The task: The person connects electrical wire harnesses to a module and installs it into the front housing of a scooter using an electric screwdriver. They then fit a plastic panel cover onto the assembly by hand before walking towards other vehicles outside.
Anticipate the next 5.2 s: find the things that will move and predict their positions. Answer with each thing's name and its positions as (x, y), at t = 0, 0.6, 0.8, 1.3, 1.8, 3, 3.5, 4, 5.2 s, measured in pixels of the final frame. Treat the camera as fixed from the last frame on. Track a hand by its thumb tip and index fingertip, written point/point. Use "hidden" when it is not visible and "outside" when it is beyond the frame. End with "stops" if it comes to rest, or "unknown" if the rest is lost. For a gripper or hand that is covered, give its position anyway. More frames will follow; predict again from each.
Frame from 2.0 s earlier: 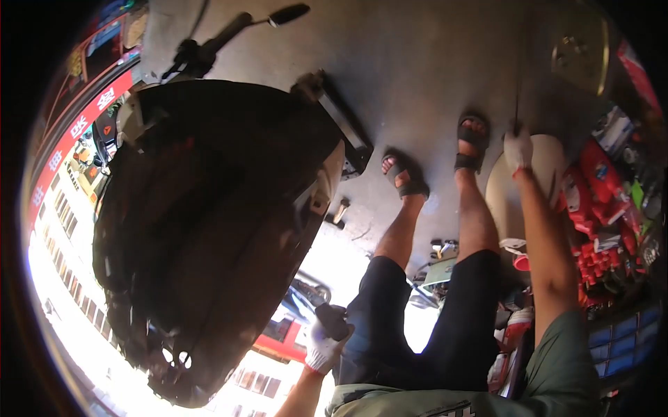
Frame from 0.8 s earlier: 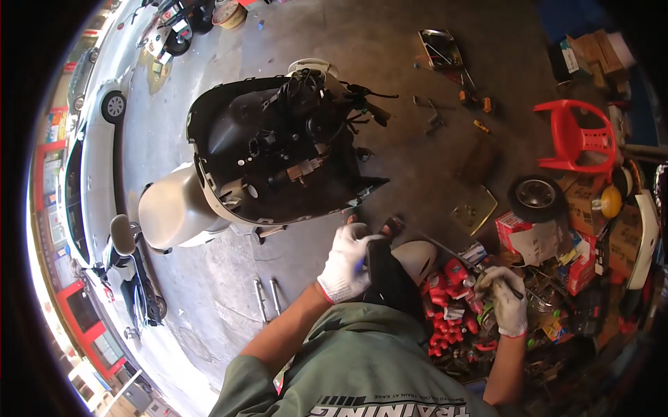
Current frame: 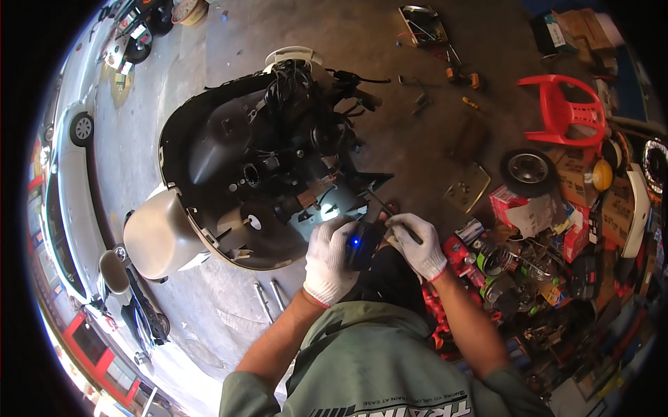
black cordless work light: (361, 243) (355, 248) (351, 248) (351, 248) (353, 248) (342, 253) stops
long screwdriver with black handle: (390, 212) (373, 193) (363, 188) (358, 196) hidden hidden hidden hidden hidden
left hand: (361, 253)/(358, 224) (354, 251)/(349, 223) (355, 251)/(349, 224) (359, 253)/(346, 224) (360, 249)/(347, 220) (357, 261)/(340, 226) stops
right hand: (397, 226)/(392, 223) (380, 201)/(380, 198) (369, 195)/(370, 189) (371, 206)/(372, 201) (370, 195)/(372, 194) (356, 191)/(356, 192) (355, 187)/(356, 189) (356, 193)/(358, 194) (364, 192)/(364, 192)

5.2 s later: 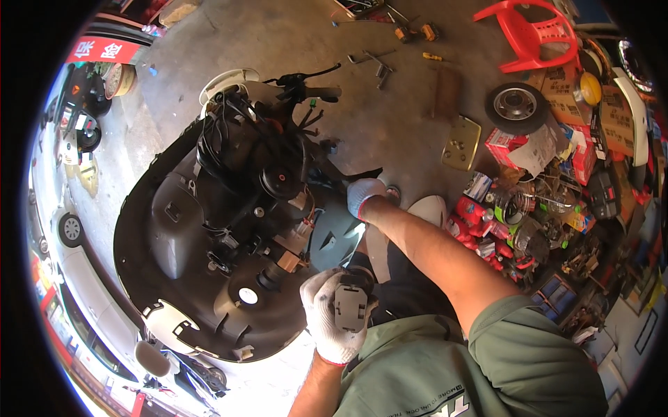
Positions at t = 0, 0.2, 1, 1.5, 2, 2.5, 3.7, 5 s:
right hand: (356, 197)/(356, 196) (348, 197)/(349, 197) (354, 194)/(353, 191) (357, 192)/(356, 190) (341, 192)/(341, 192) (358, 190)/(359, 188) (347, 181)/(348, 179) (357, 189)/(358, 183)

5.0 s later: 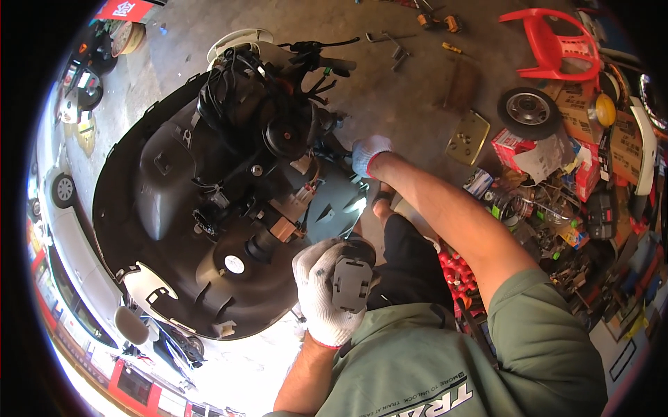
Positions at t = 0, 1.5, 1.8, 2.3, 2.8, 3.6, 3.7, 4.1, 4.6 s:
black cordless work light: (353, 275) (321, 257) (321, 258) (338, 262) (355, 269) (359, 270) (360, 266) (372, 265) (367, 273)
long screwdriver with black handle: (343, 154) (334, 161) (326, 158) (327, 154) (336, 159) hidden hidden hidden hidden
left hand: (377, 278)/(344, 248) (344, 260)/(311, 236) (343, 261)/(308, 239) (360, 263)/(326, 239) (369, 268)/(337, 241) (369, 267)/(345, 239) (370, 267)/(344, 237) (370, 270)/(346, 239) (377, 272)/(352, 244)
right hand: (363, 165)/(364, 159) (358, 171)/(360, 165) (350, 172)/(350, 168) (349, 163)/(350, 161) (351, 165)/(354, 160) (351, 161)/(353, 157) (354, 163)/(357, 158) (346, 159)/(351, 155) (357, 153)/(357, 150)

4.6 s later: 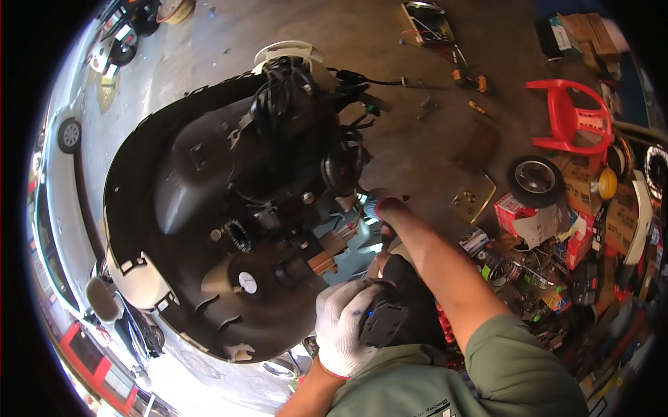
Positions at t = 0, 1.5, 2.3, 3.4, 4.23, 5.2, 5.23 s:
black cordless work light: (383, 316) (374, 314) (362, 306) (356, 261) (354, 260) (409, 112) (405, 109)
long screwdriver with black handle: hidden (355, 197) (375, 202) (431, 242) (538, 231) (425, 35) (437, 37)
left hand: (389, 315)/(377, 288) (378, 317)/(369, 288) (371, 310)/(361, 282) (375, 270)/(360, 245) (377, 267)/(350, 250) (434, 126)/(384, 99) (430, 120)/(378, 94)
right hand: (370, 194)/(370, 191) (370, 207)/(373, 206) (400, 218)/(401, 218) (451, 264)/(443, 265) (543, 241)/(542, 228) (480, 49)/(465, 43) (478, 47)/(463, 41)

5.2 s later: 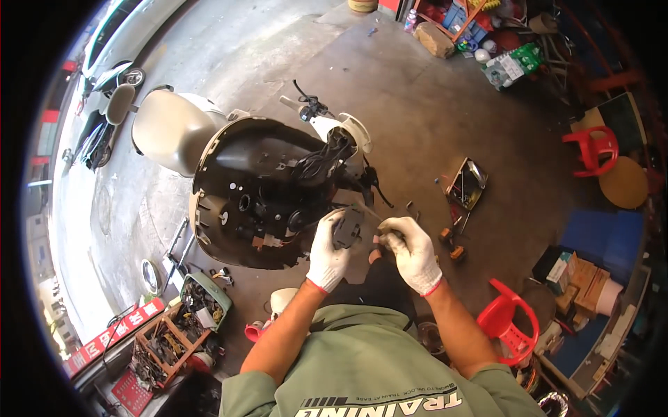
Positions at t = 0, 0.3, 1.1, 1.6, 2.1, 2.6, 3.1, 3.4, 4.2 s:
black cordless work light: (348, 228) (366, 227) (357, 216) (360, 221) (398, 184) (391, 148) (389, 131) (377, 127) (320, 92)
long screwdriver with black handle: (378, 218) (396, 220) (383, 217) (364, 232) (371, 205) (375, 164) (381, 139) (364, 137) (312, 115)
scooter inner leg shield panel: (250, 191) (250, 191) (250, 191) (250, 191) (250, 191) (246, 178) (257, 178) (240, 173) (237, 174)
left hand: (354, 241)/(343, 214) (372, 242)/(365, 212) (370, 233)/(362, 203) (365, 237)/(356, 193) (284, 216)/(279, 193) (213, 177)/(186, 160) (208, 170)/(200, 165) (197, 155)/(191, 149) (198, 139)/(195, 145)
right hand: (390, 234)/(386, 227) (406, 231)/(401, 225) (377, 224)/(365, 198) (354, 241)/(347, 211) (399, 204)/(400, 170) (398, 163)/(386, 137) (400, 143)/(384, 120) (386, 137)/(371, 116) (332, 106)/(314, 81)

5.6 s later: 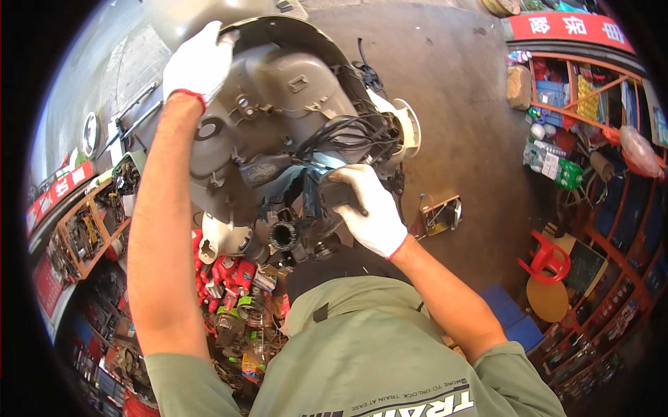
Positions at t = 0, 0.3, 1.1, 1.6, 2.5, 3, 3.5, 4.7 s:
black cordless work light: (339, 192) (343, 193) (345, 204) (354, 203) (369, 212) (393, 218) (459, 229) (448, 207)
long screwdriver with black handle: (347, 200) (354, 202) (359, 212) (367, 215) (389, 227) (408, 228) (449, 215) (442, 206)
scooter inner leg shield panel: (261, 109) (256, 111) (255, 112) (247, 113) (243, 113) (237, 114) stops
left hand: (234, 31)/(218, 31) (224, 34)/(210, 28) (228, 35)/(212, 32) (223, 35)/(209, 26) (218, 34)/(208, 36) (214, 35)/(207, 35) (207, 42)/(198, 41) (207, 39)/(192, 27)
right hand: (343, 207)/(338, 177) (346, 207)/(345, 179) (354, 221)/(351, 186) (362, 224)/(361, 184) (373, 237)/(377, 185) (398, 239)/(405, 195) (449, 242)/(470, 212) (440, 228)/(459, 190)

